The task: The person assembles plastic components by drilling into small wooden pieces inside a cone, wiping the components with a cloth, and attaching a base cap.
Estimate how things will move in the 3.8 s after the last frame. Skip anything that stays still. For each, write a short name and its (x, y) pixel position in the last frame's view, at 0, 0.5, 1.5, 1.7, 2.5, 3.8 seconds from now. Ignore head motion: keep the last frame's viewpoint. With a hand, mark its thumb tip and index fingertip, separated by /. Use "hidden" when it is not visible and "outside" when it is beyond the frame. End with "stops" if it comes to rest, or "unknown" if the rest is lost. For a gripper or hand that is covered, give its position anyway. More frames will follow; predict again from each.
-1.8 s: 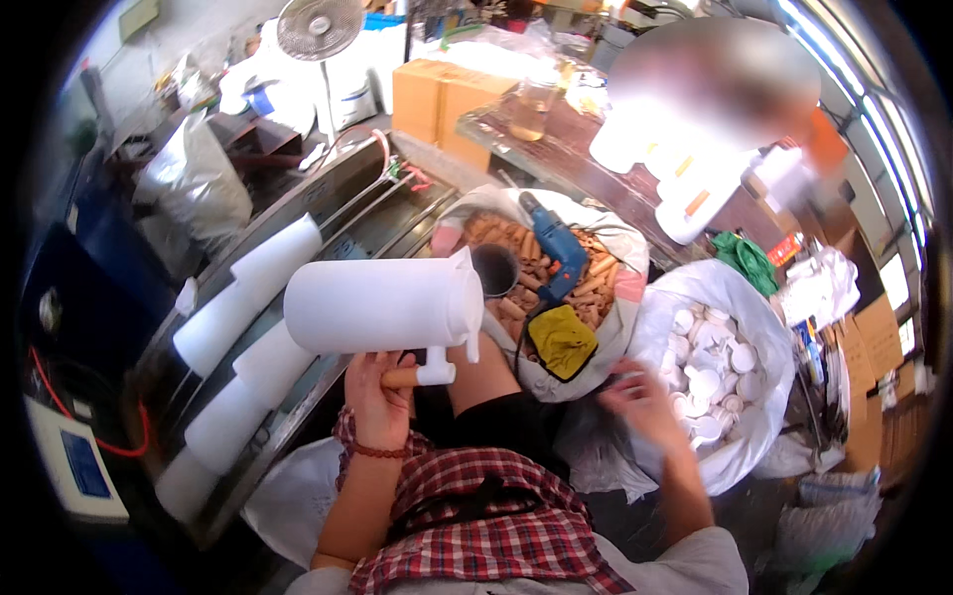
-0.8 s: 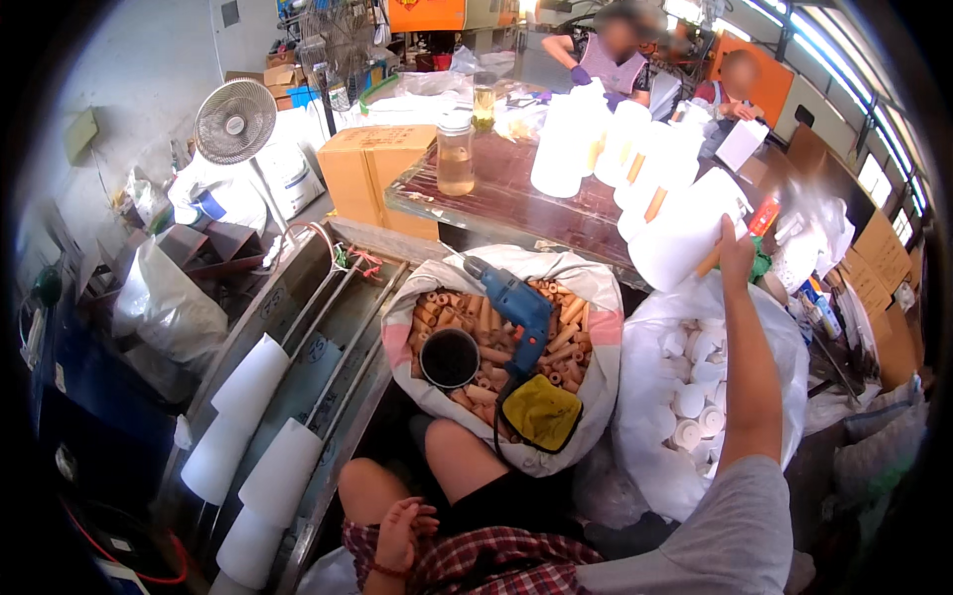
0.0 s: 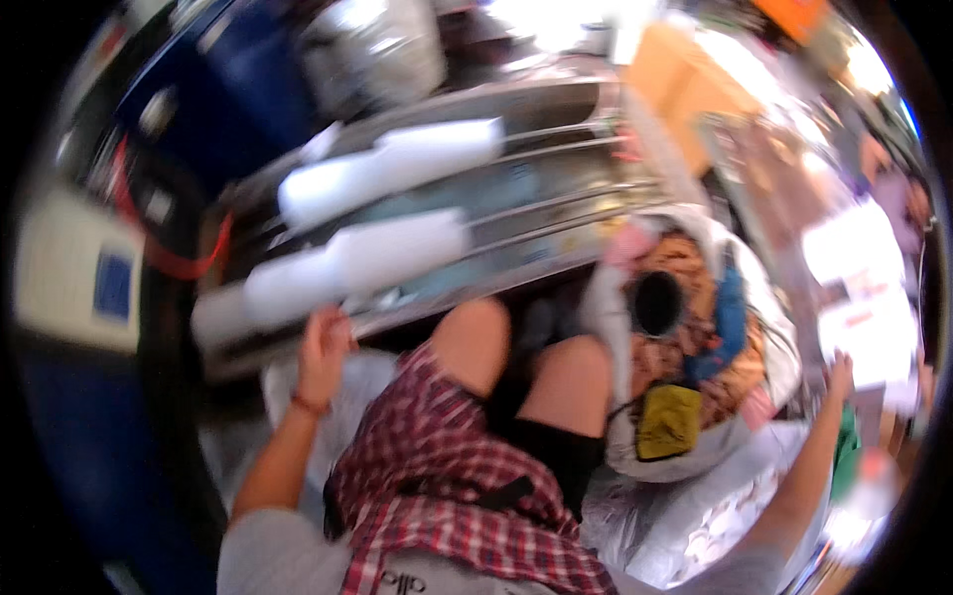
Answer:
white plastic jug shell: hidden (265, 516) (276, 474) (275, 467) (314, 426) (329, 438)
left hand: (335, 341)/(332, 328) (303, 463)/(286, 449) (258, 457)/(264, 465) (237, 477)/(251, 479) (255, 402)/(283, 397) (278, 406)/(308, 401)
right hand: (838, 342)/(839, 339) (782, 348)/(783, 340) (666, 392)/(667, 367) (591, 387)/(586, 365) (343, 473)/(321, 430) (353, 483)/(306, 458)

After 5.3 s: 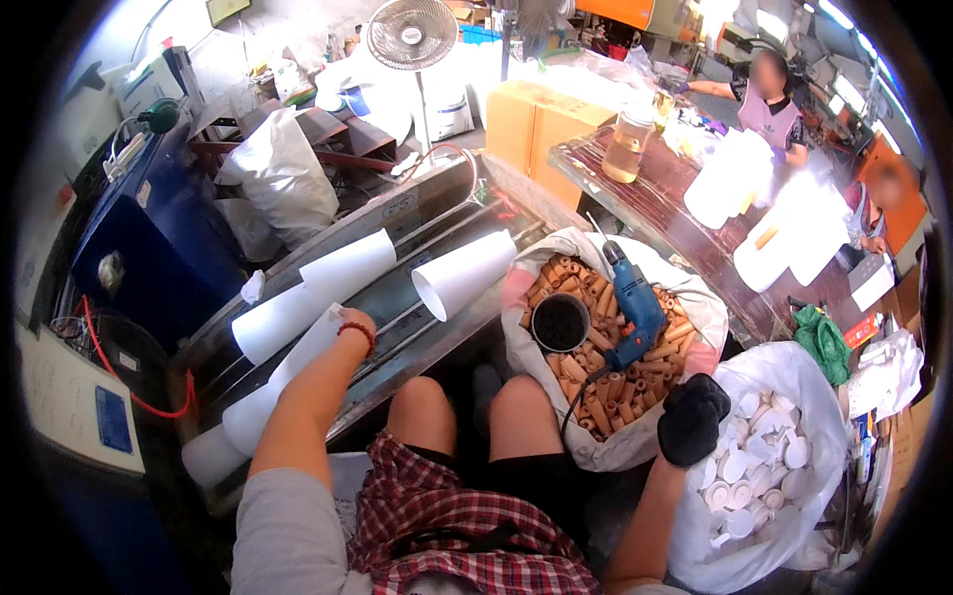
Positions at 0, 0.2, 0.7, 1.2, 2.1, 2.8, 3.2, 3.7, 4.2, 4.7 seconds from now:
white plastic jug shell: (308, 351) (300, 330) (300, 318) (277, 342) (330, 341) (427, 464) (424, 470) (412, 477) (405, 487) (407, 494)
yellow and black cloth: (692, 419) (659, 401) (287, 295) (299, 290) (408, 310) (646, 406) stops
wooden handle tube: hidden hidden hidden hidden hidden hidden hidden (438, 428) (410, 445) (413, 459)
left hand: (370, 352)/(360, 329) (338, 315)/(312, 294) (318, 339)/(285, 326) (271, 367)/(255, 346) (256, 370)/(291, 344) (350, 454)/(342, 438) (361, 465)/(329, 421) (384, 456)/(357, 420) (404, 465)/(372, 426) (417, 487)/(381, 437)
right hand: (686, 398)/(695, 386) (635, 372)/(645, 365) (303, 255)/(306, 263) (297, 321)/(293, 296) (396, 364)/(376, 342) (652, 367)/(656, 365) (633, 373)/(649, 370) (476, 434)/(466, 409) (411, 458)/(410, 436) (403, 468)/(414, 454)

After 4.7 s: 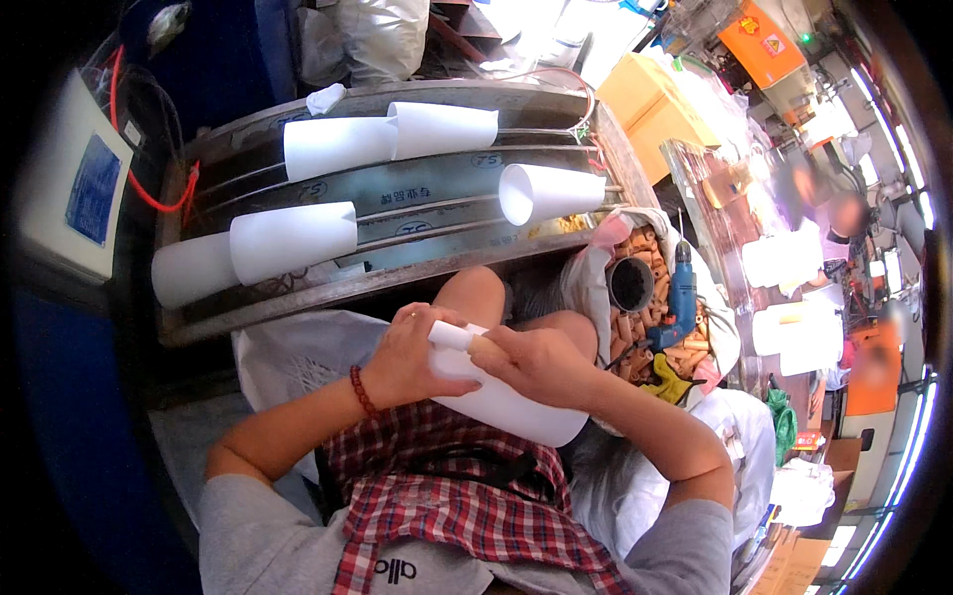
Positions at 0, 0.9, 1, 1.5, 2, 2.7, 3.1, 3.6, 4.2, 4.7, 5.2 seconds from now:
white plastic jug shell: (506, 394) (502, 387) (519, 384) (514, 270) (517, 203) (499, 213) (491, 195) (402, 185) (394, 191) (392, 190) (385, 189)
wooden handle tube: (493, 354) (485, 335) (488, 336) (473, 204) (468, 260) (456, 279) (446, 267) (381, 261) (364, 266) stops
white plastic lid: hidden hidden hidden (658, 532) (718, 413) (584, 266) (579, 265) (497, 218) (464, 216) (478, 223) (472, 215)
left hand: (469, 385)/(456, 317) (468, 366)/(484, 318) (482, 362)/(495, 326) (484, 217)/(478, 214) (465, 231)/(475, 238) (465, 258)/(472, 259) (460, 249)/(458, 246) (396, 239)/(402, 232) (378, 244)/(388, 240) (379, 248)/(390, 242) (375, 242)/(384, 235)
right hand: (481, 361)/(490, 348) (555, 370)/(570, 342) (635, 422)/(654, 403) (646, 529)/(658, 526) (704, 434)/(736, 408) (565, 285)/(602, 247) (582, 269)/(605, 255) (490, 227)/(514, 197) (480, 283)/(443, 261) (467, 265)/(505, 188) (465, 300)/(502, 201)

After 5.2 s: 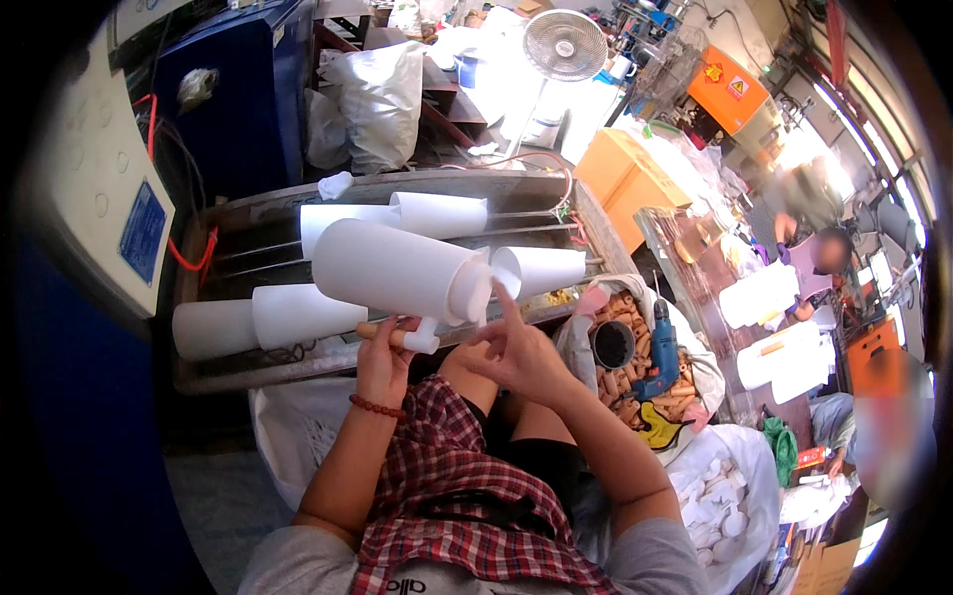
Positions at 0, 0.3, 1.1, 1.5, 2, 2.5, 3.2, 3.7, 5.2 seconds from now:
white plastic jug shell: (398, 271) (402, 278) (412, 282) (382, 287) (326, 267) (330, 236) (337, 227) (386, 268) (398, 281)
wooden handle tube: (380, 333) (381, 338) (383, 339) hidden hidden hidden (327, 290) (363, 329) (377, 344)
white plastic lid: (472, 292) (472, 301) hidden hidden hidden hidden hidden (505, 279) (478, 303)
left hand: (390, 316)/(397, 311) (391, 321)/(398, 314) (391, 324)/(398, 319) (354, 331)/(363, 332) (304, 308)/(313, 305) (339, 287)/(321, 276) (324, 274)/(321, 274) (363, 313)/(372, 310) (381, 327)/(393, 320)
right hand: (469, 360)/(495, 279) (497, 325)/(476, 281) (506, 341)/(522, 304) (529, 348)/(533, 337) (468, 376)/(477, 373) (464, 382)/(473, 378) (473, 371)/(480, 363) (485, 304)/(526, 278) (496, 274)/(508, 290)

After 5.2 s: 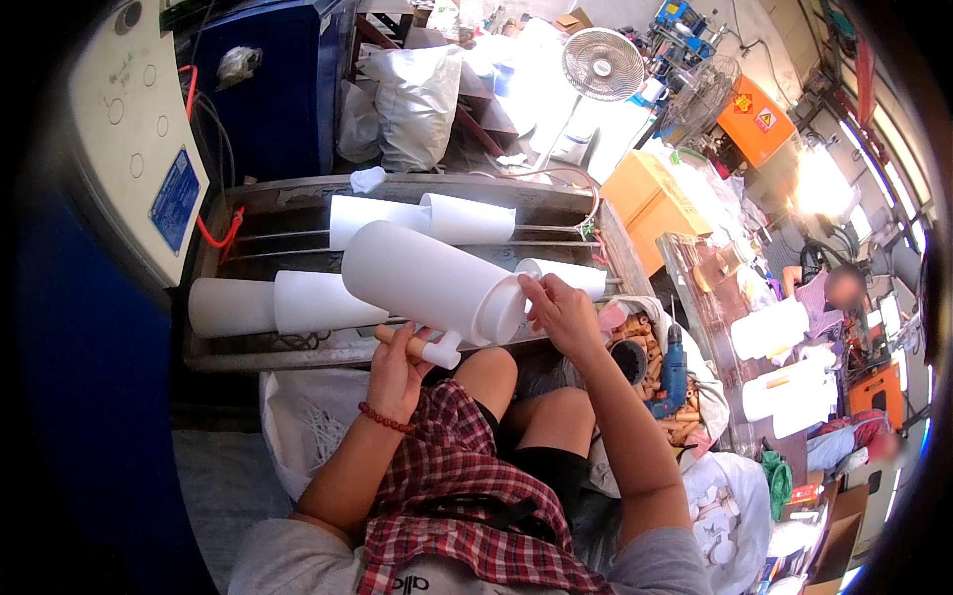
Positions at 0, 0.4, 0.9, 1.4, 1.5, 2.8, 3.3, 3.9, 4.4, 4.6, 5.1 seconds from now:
white plastic jug shell: (427, 281) (427, 281) (417, 281) (421, 279) (425, 273) (511, 448) (511, 448) (511, 448) (511, 448) (511, 448) (504, 457)
blue electric drill: (673, 373) (673, 373) (673, 373) (673, 373) (673, 373) (676, 381) (701, 410) (619, 435) stops
wooden handle tube: (399, 341) (397, 341) (391, 339) (396, 342) (402, 341) (512, 403) stops
left hand: (405, 325)/(417, 319) (405, 325)/(414, 318) (399, 325)/(406, 317) (408, 327)/(405, 319) (413, 327)/(408, 318) (614, 368)/(616, 360) (613, 365)/(614, 361) (534, 338)/(536, 341) (535, 351)/(539, 346) (537, 352)/(539, 347) (511, 421)/(506, 408)
right hand: (525, 284)/(533, 302) (529, 285)/(535, 275) (494, 338)/(486, 307) (485, 345)/(489, 359) (497, 340)/(488, 362) (674, 394)/(661, 389) (694, 442)/(680, 437) (629, 464)/(614, 458) stops

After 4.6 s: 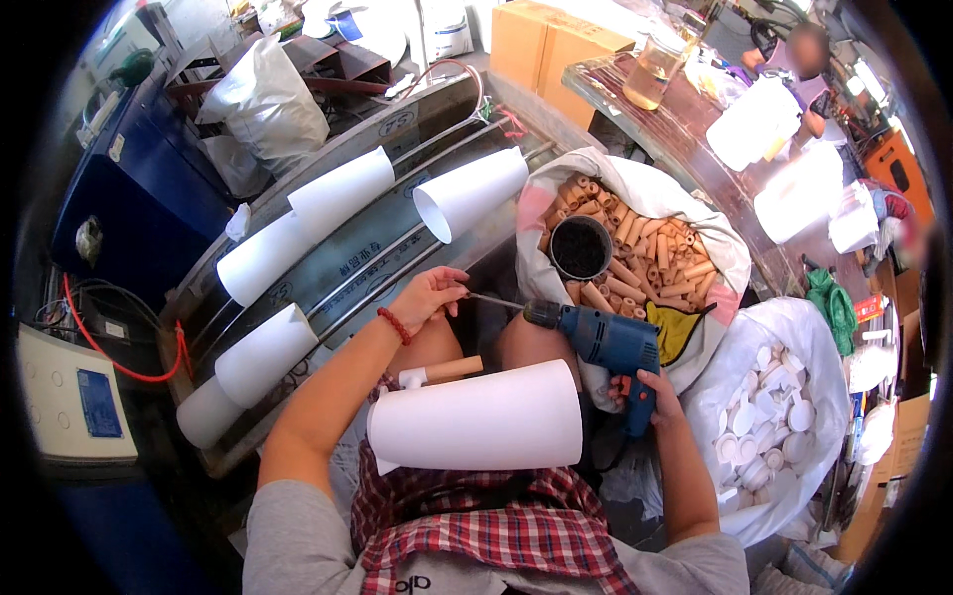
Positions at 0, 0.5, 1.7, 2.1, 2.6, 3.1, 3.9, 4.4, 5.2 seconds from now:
white plastic jug shell: (475, 418) (474, 431) (437, 423) (453, 428) (452, 456) (460, 459) (462, 448) (405, 480) (767, 223)
blue electric drill: (608, 341) (607, 343) (605, 358) (602, 360) (605, 371) (673, 276) (661, 240) stops
wooden handle tube: (453, 369) (450, 373) (421, 348) (446, 353) (442, 382) (409, 406) (418, 384) (584, 345) (796, 267)
left hand: (463, 291)/(467, 281) (459, 392)/(453, 375) (427, 358)/(425, 345) (449, 367)/(436, 356) (446, 391)/(445, 367) (441, 429)/(416, 410) (438, 396)/(430, 388) (339, 319)/(382, 319) (262, 322)/(281, 323)
right hand: (641, 372)/(623, 365) (645, 371)/(624, 365) (650, 383)/(623, 375) (644, 383)/(621, 373) (646, 402)/(627, 382) (686, 311)/(666, 309) (661, 392)/(661, 367) (378, 443)/(364, 405) (784, 250)/(776, 256)

